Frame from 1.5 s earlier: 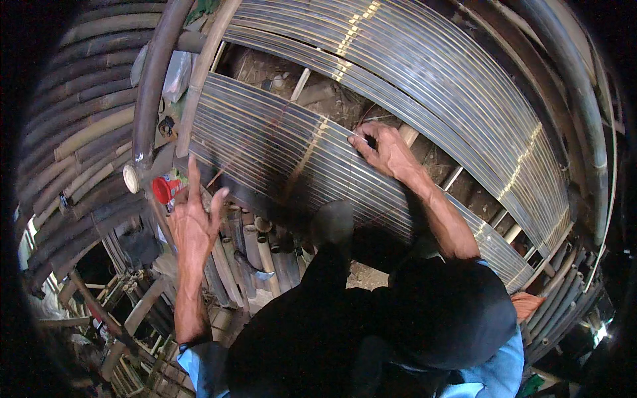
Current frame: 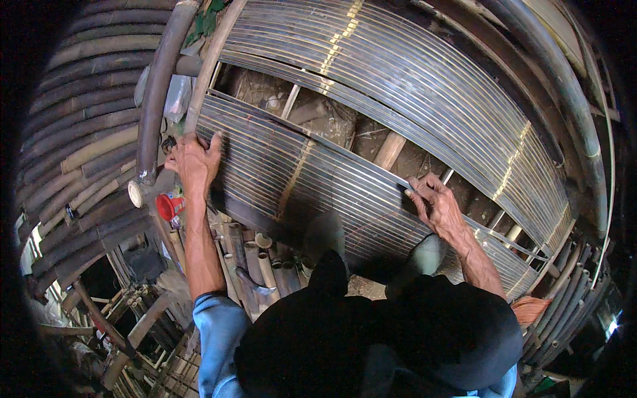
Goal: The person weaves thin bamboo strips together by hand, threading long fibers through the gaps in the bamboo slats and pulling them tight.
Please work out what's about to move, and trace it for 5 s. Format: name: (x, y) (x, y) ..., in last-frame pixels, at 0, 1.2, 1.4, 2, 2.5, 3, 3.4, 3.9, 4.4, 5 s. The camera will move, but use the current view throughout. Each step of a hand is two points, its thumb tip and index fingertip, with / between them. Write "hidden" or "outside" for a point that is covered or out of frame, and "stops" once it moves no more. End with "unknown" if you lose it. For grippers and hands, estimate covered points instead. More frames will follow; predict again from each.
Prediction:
thin orange binding string: (239, 114) hidden hidden (258, 118) (236, 127) (215, 136) (260, 101) (293, 112) (300, 143) (236, 165)
long thin dark bamboo strip: (398, 179) (405, 193) (414, 197) (428, 195) (414, 183) (412, 180) (422, 186) stops
left hand: (219, 138)/(201, 146) (368, 167)/(354, 160) (374, 170)/(361, 162) (334, 144)/(333, 138) (261, 126)/(261, 116) (133, 167)/(143, 166) (208, 91)/(217, 78) (279, 96)/(280, 91) (295, 135)/(294, 87) (124, 316)/(131, 307)
right hand: (412, 195)/(410, 185) (490, 229)/(488, 241) (496, 238)/(492, 246) (443, 186)/(446, 183) (414, 180)/(419, 179) (409, 171)/(416, 169) (321, 119)/(318, 102) (305, 114)/(303, 119) (311, 151)/(302, 148) (366, 80)/(365, 74)

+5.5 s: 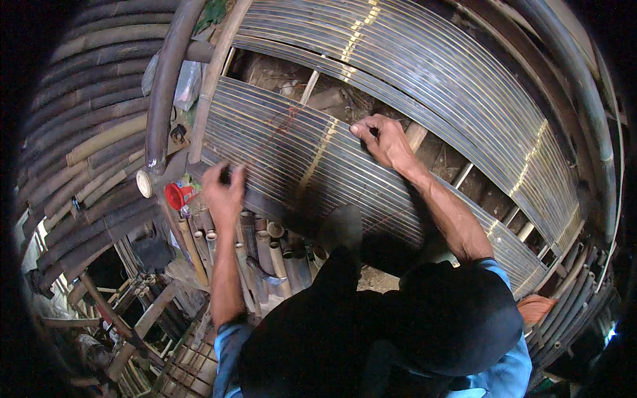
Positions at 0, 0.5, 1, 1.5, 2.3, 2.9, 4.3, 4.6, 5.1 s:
thin orange binding string: (284, 124) (286, 117) (248, 141) hidden hidden hidden hidden hidden hidden
thin orange binding string: (388, 219) hidden hidden hidden (450, 201) (436, 194) (497, 198) (473, 203) (463, 198)
left hand: (241, 168)/(224, 161) (277, 133)/(270, 138) (157, 203)/(173, 219) (186, 155)/(181, 158) (406, 205)/(407, 197) (367, 171)/(362, 175) (442, 173)/(454, 149) (341, 208)/(343, 195) (338, 190)/(338, 184)
right hand: (355, 127)/(358, 131) (351, 132)/(352, 134) (352, 132)/(349, 131) (385, 142)/(383, 137) (465, 198)/(464, 200) (472, 199)/(468, 199) (493, 196)/(485, 193) (506, 187)/(502, 188) (495, 178)/(490, 178)

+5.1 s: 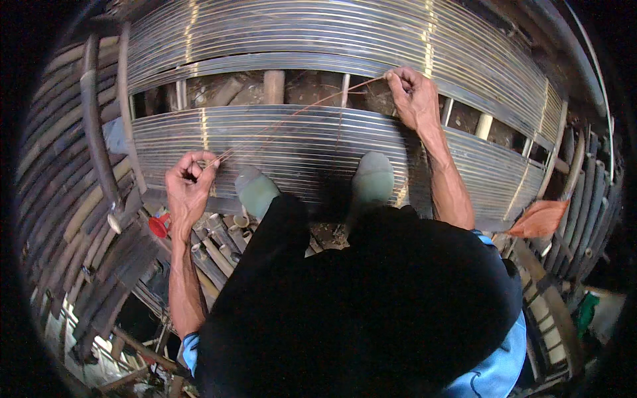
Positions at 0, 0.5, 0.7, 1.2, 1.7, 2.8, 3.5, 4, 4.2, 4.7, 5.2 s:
thin orange binding string: (297, 112) (270, 148) (229, 156) (344, 86) hidden (321, 84) (333, 91) (315, 83) (311, 87) (323, 96) (326, 93)
left hand: (214, 164)/(213, 159) (166, 263)/(164, 270) (112, 265)/(119, 262) (69, 279)/(56, 275) unknown
right hand: (389, 77)/(389, 81) (356, 77)/(355, 79) (355, 68)/(357, 69) (372, 78)/(370, 73) (318, 83)/(317, 89) (351, 88)/(348, 61) (401, 88)/(402, 72) (386, 96)/(389, 84) (381, 97)/(384, 86) (372, 113)/(377, 105) (380, 107)/(383, 99)

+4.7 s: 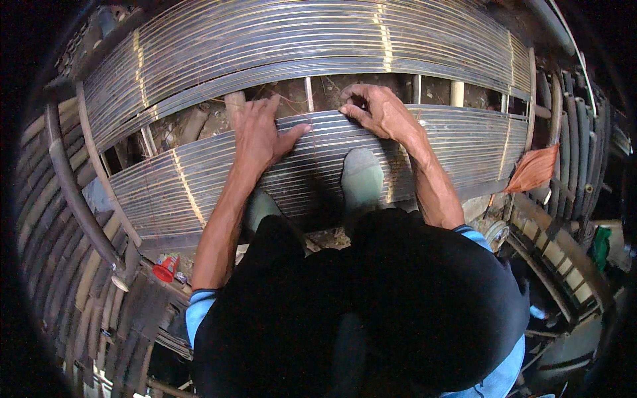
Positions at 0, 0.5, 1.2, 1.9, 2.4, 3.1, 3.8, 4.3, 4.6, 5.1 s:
thin orange binding string: (294, 102) (295, 99) (319, 133) hidden hidden hidden (285, 143) (312, 128) hidden hidden
left hand: (297, 124)/(281, 102) (228, 184)/(224, 187) (223, 308)/(219, 308) (296, 125)/(292, 125) (275, 135)/(279, 150) (245, 149)/(249, 179) (239, 164)/(255, 185) (200, 181)/(195, 186) (239, 86)/(231, 74) (309, 87)/(303, 76)
right hand: (346, 109)/(349, 100) (352, 102)/(353, 93) (333, 99)/(329, 87) (320, 116)/(315, 105) (316, 116)/(319, 117) (284, 166)/(298, 152) (278, 175)/(279, 161) (412, 125)/(427, 119) (422, 125)/(425, 132) (419, 122)/(429, 125)

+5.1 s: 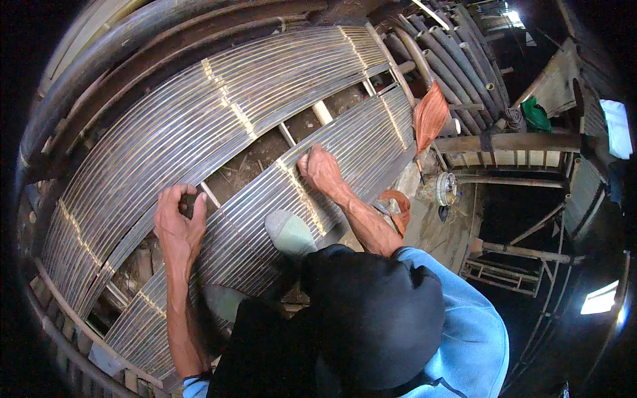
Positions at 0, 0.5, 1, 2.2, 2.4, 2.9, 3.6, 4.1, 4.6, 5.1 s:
thin orange binding string: hidden hidden hidden (231, 230) (232, 216) stops
thin orange binding string: (302, 159) (306, 159) hidden (311, 243) (303, 220) (284, 163) (285, 146) (288, 145) (292, 144) (295, 143)
left hand: (199, 196)/(190, 190) (201, 200)/(195, 199) (276, 172)/(274, 148) (177, 362)/(183, 366) (179, 338)/(178, 339) (305, 185)/(290, 170) (235, 209)/(238, 213) (271, 153)/(266, 158) (294, 142)/(285, 130) (281, 184)/(275, 183)
right hand: (302, 158)/(312, 154) (313, 156)/(322, 160) (226, 153)/(230, 142) (295, 166)/(288, 160) (291, 178)/(288, 173) (301, 162)/(291, 151) (329, 117)/(322, 110) (293, 134)/(283, 130) (303, 130)/(300, 131) (310, 135)/(307, 137)

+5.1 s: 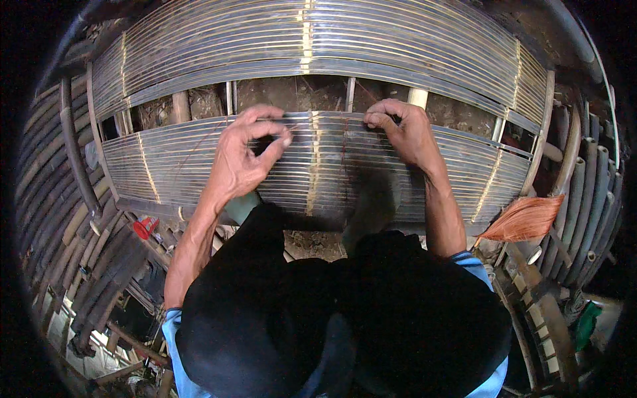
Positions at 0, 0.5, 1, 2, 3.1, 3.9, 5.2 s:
thin orange binding string: (202, 139) (202, 139) (194, 154) (136, 155) (215, 133) (227, 131) (208, 147)
thin orange binding string: (343, 111) (339, 124) (249, 178) (184, 207) (261, 242) (301, 194) (277, 167)
left hand: (284, 142)/(283, 136) (307, 132)/(292, 143) (123, 187)/(123, 184) (49, 211)/(44, 202) (158, 190)/(159, 184) (253, 148)/(264, 175) (184, 196)/(197, 206)
right hand: (372, 116)/(369, 115) (372, 122)/(366, 121) (340, 166)/(335, 152) (299, 183)/(291, 186) (285, 254)/(284, 258) (355, 102)/(348, 92) (420, 123)/(428, 114)

